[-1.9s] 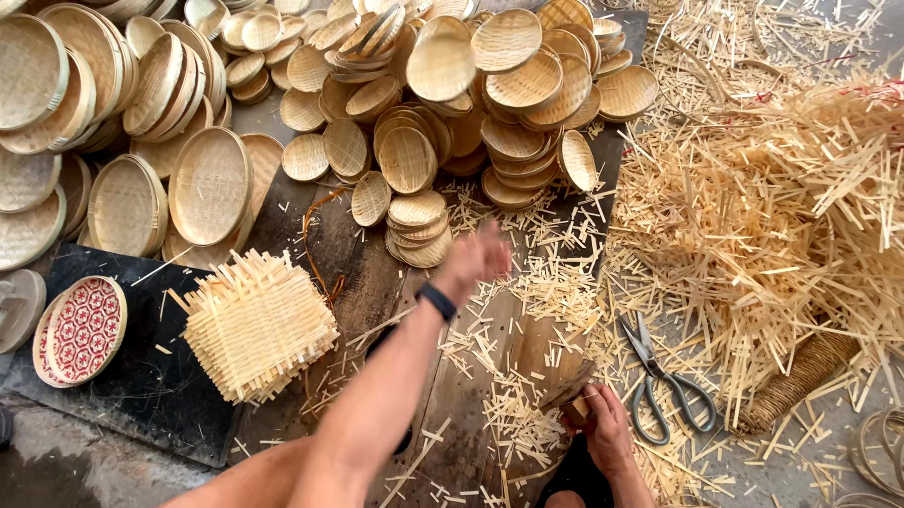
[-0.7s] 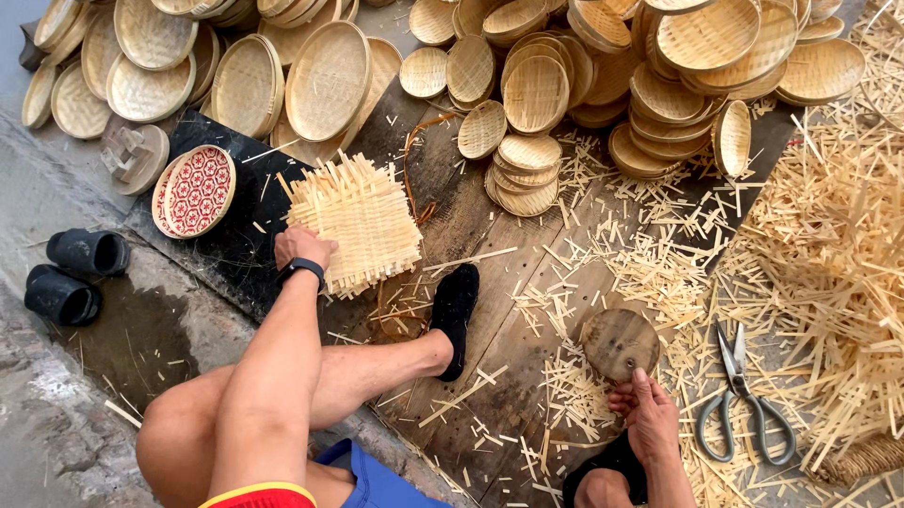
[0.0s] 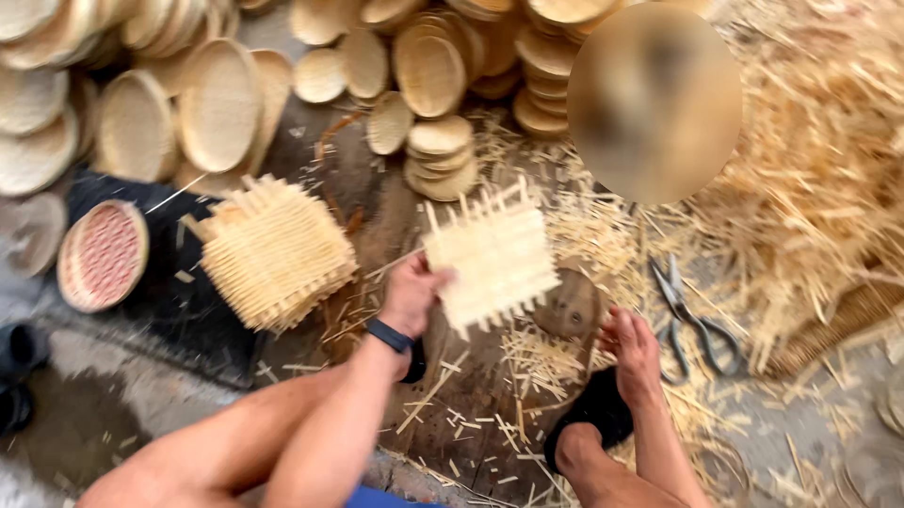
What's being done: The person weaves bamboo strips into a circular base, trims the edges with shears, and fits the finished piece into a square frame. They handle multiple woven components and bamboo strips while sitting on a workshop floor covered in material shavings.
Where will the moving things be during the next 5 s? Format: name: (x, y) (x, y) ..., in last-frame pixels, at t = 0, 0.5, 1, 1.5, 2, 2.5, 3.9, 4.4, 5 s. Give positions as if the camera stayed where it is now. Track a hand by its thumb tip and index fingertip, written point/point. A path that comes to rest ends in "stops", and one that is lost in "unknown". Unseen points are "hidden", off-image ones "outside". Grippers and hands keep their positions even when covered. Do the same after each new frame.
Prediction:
square woven bamboo mat: (489, 260) (590, 321) (593, 331) (589, 333) (587, 334) (571, 326) (585, 325) stops
left hand: (452, 273)/(448, 260) (558, 328)/(583, 275) (557, 332)/(607, 277) (557, 331)/(611, 288) (564, 327)/(606, 283) (526, 310)/(519, 303) (561, 307)/(573, 265) (563, 313)/(575, 269) (556, 308)/(584, 262)
right hand: (625, 317)/(612, 310) (607, 336)/(639, 319) (601, 338)/(634, 316) (600, 337)/(624, 321) (604, 335)/(622, 318) (598, 343)/(606, 337) (584, 338)/(614, 267) (583, 337)/(599, 279) (582, 340)/(593, 278)

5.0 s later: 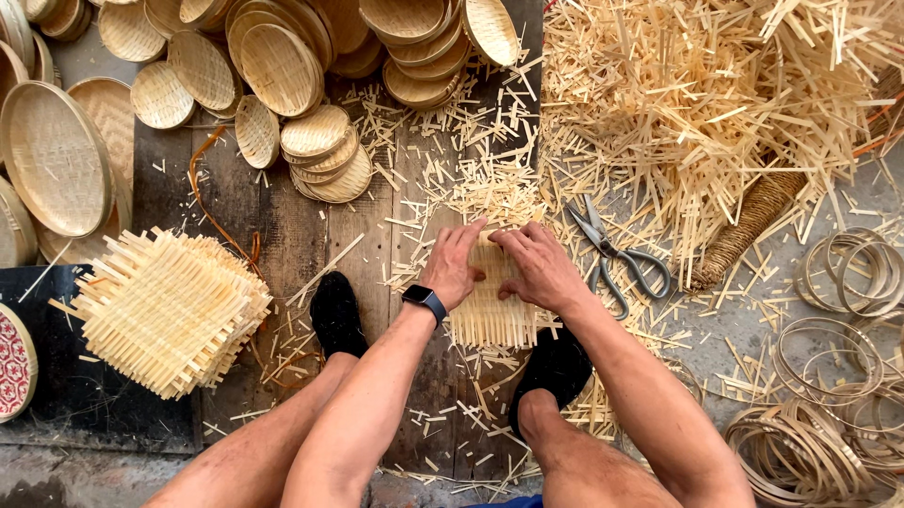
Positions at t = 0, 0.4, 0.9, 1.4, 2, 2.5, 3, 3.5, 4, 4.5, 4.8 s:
square woven bamboo mat: (493, 289) (494, 289) (495, 287) (495, 276) (496, 271) (500, 264) (503, 261) (505, 262) (505, 262) (497, 253) (484, 239)
left hand: (475, 273)/(484, 219) (477, 274)/(483, 222) (482, 276)/(470, 217) (465, 277)/(435, 252) (458, 270)/(447, 253) (490, 299)/(497, 276) (489, 306)/(498, 273) (492, 269)/(500, 223) (490, 268)/(498, 222) (484, 263)/(496, 229) (491, 271)/(489, 236)
right hand: (503, 300)/(494, 236) (502, 298)/(493, 239) (509, 289)/(551, 233) (526, 284)/(530, 274) (531, 271)/(536, 258) (530, 267)/(537, 255) (532, 263)/(538, 250) (530, 266)/(536, 253) (528, 267)/(533, 257) (576, 278)/(587, 267) (686, 374)/(717, 364)

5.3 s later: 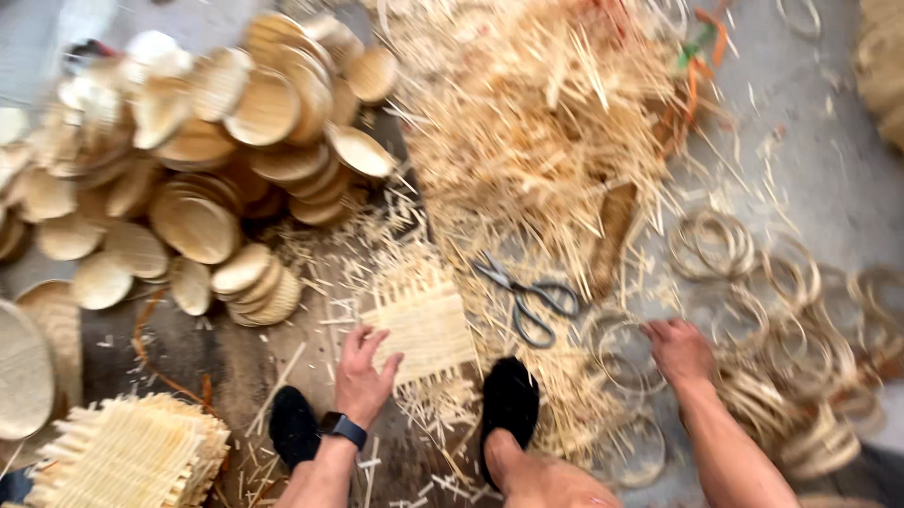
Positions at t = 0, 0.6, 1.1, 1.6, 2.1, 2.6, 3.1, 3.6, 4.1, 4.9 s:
thin bamboo ring: (626, 353) (489, 390) (441, 419) (351, 348) (376, 360) (382, 353) (382, 346) (401, 320) (414, 315) (423, 317)
left hand: (400, 357)/(386, 333) (423, 332)/(434, 334) (342, 332)/(371, 388) (259, 331)/(297, 333) (326, 310)/(328, 337) (327, 309)/(349, 333) (327, 317)/(339, 339) (353, 317)/(354, 316) (381, 320)/(374, 307) (395, 324)/(388, 316)
right hand: (644, 328)/(649, 325) (444, 352)/(436, 335) (399, 364)/(401, 358) (364, 305)/(370, 312) (376, 303)/(411, 331) (384, 298)/(414, 330) (398, 292)/(414, 325) (426, 301)/(429, 300) (438, 299)/(444, 290) (449, 304)/(453, 295)

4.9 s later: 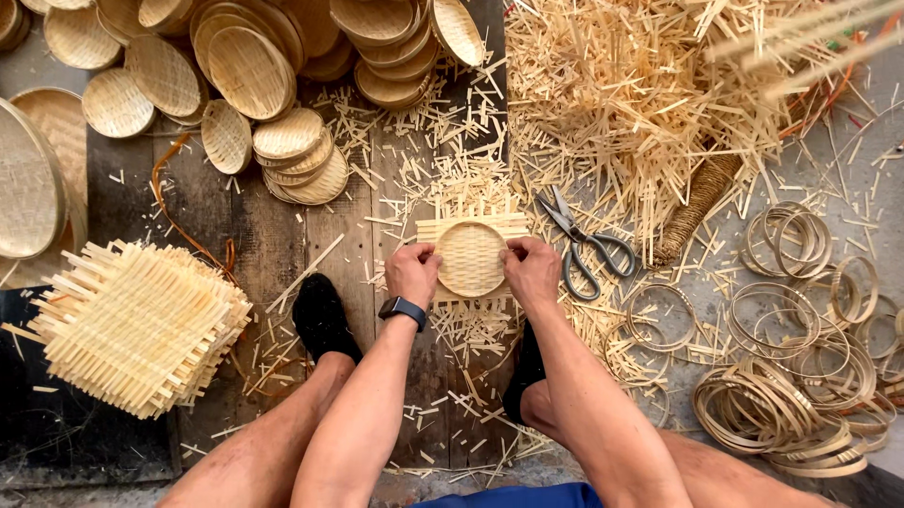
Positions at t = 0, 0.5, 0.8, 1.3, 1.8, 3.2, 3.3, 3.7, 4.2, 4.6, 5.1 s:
square woven bamboo mat: (470, 257) (470, 257) (470, 257) (470, 257) (470, 257) (482, 251) (483, 254) (483, 255) (481, 252) (480, 259) (481, 233)
left hand: (438, 257)/(432, 246) (441, 254)/(432, 243) (435, 252)/(428, 242) (434, 258)/(424, 251) (437, 253)/(431, 250) (478, 219)/(485, 219) (477, 216)/(485, 221) (480, 219)/(481, 221) (474, 215)/(477, 220) (476, 217)/(469, 227) (470, 249)/(475, 239)
right hand: (505, 253)/(510, 244) (507, 251)/(512, 242) (502, 250)/(507, 244) (501, 258)/(507, 250) (502, 253)/(509, 245) (467, 284)/(468, 294) (467, 287)/(471, 295) (504, 238)/(507, 247) (500, 234)/(507, 248) (498, 236)/(506, 253) (633, 181)/(644, 192)

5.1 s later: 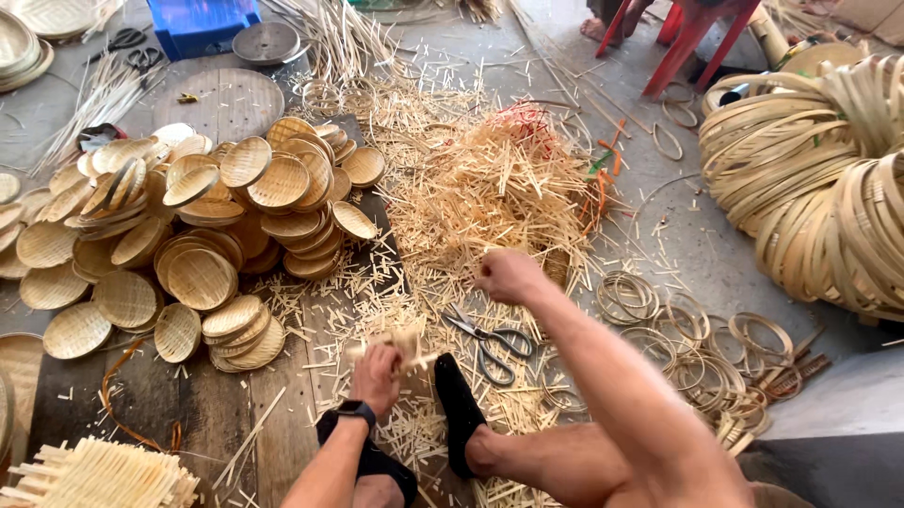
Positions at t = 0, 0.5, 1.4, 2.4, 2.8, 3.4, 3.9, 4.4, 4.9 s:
large metal shears: (484, 340) (484, 340) (483, 355) (475, 377) (448, 371) (452, 364) (454, 362) (448, 355) (444, 353)
left hand: (397, 369)/(397, 358) (404, 396)/(385, 368) (396, 387)/(372, 363) (389, 383)/(388, 351) (394, 389)/(394, 358) (406, 383)/(396, 358) (402, 389)/(391, 362) (412, 387)/(400, 364) (400, 393)/(394, 367)
right hand: (477, 278)/(488, 284) (506, 358)/(510, 351) (502, 385)/(506, 368) (473, 398)/(492, 382) (462, 392)/(479, 375) (473, 367)/(483, 365) (476, 365)/(486, 360) (469, 360)/(482, 354) (462, 370)/(476, 347)

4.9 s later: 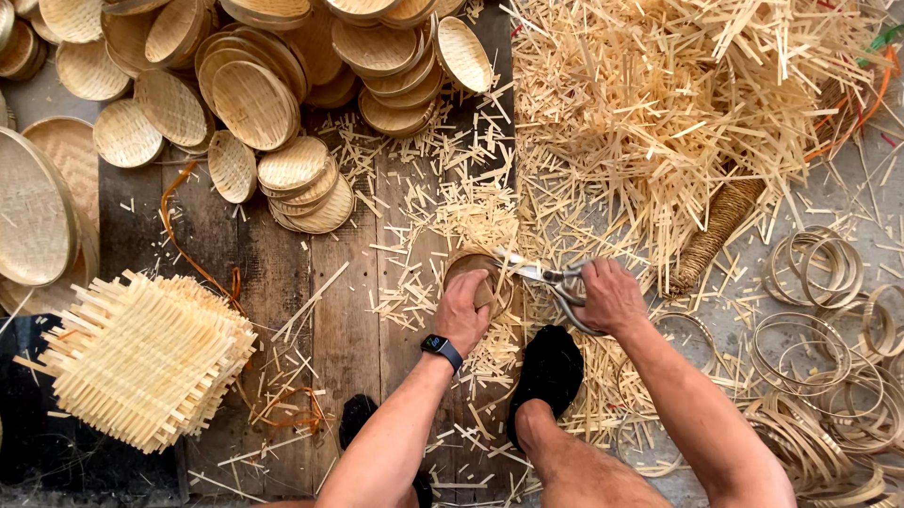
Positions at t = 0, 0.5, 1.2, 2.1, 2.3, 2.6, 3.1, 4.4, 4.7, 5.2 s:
square woven bamboo mat: hidden hidden hidden hidden hidden hidden hidden (476, 290) (371, 208) hidden
round wooden mold with handle: (477, 282) (481, 281) (483, 283) (481, 292) (498, 304) (497, 301) (501, 283) (513, 297) (519, 305) (490, 300)
thin bamboo ring: hidden hidden hidden hidden hidden hidden hidden (476, 290) (371, 208) hidden
large metal shears: (552, 279) (547, 280) (547, 279) (594, 265) (606, 265) stops
left hand: (483, 305)/(485, 274) (491, 300)/(496, 273) (478, 309)/(493, 275) (457, 273)/(443, 259) (476, 289)/(472, 279) (473, 286)/(468, 283) (470, 288)/(476, 286) (461, 261)/(464, 262) (325, 210)/(344, 207) (472, 282)/(479, 284)
right hand: (564, 297)/(592, 273) (564, 297)/(589, 282) (576, 286)/(591, 284) (592, 297)/(625, 277) (533, 294)/(537, 289) (523, 285)/(531, 290) (524, 290)/(527, 296) (510, 307)/(515, 301) (535, 305)/(534, 304) (529, 283)/(502, 295)

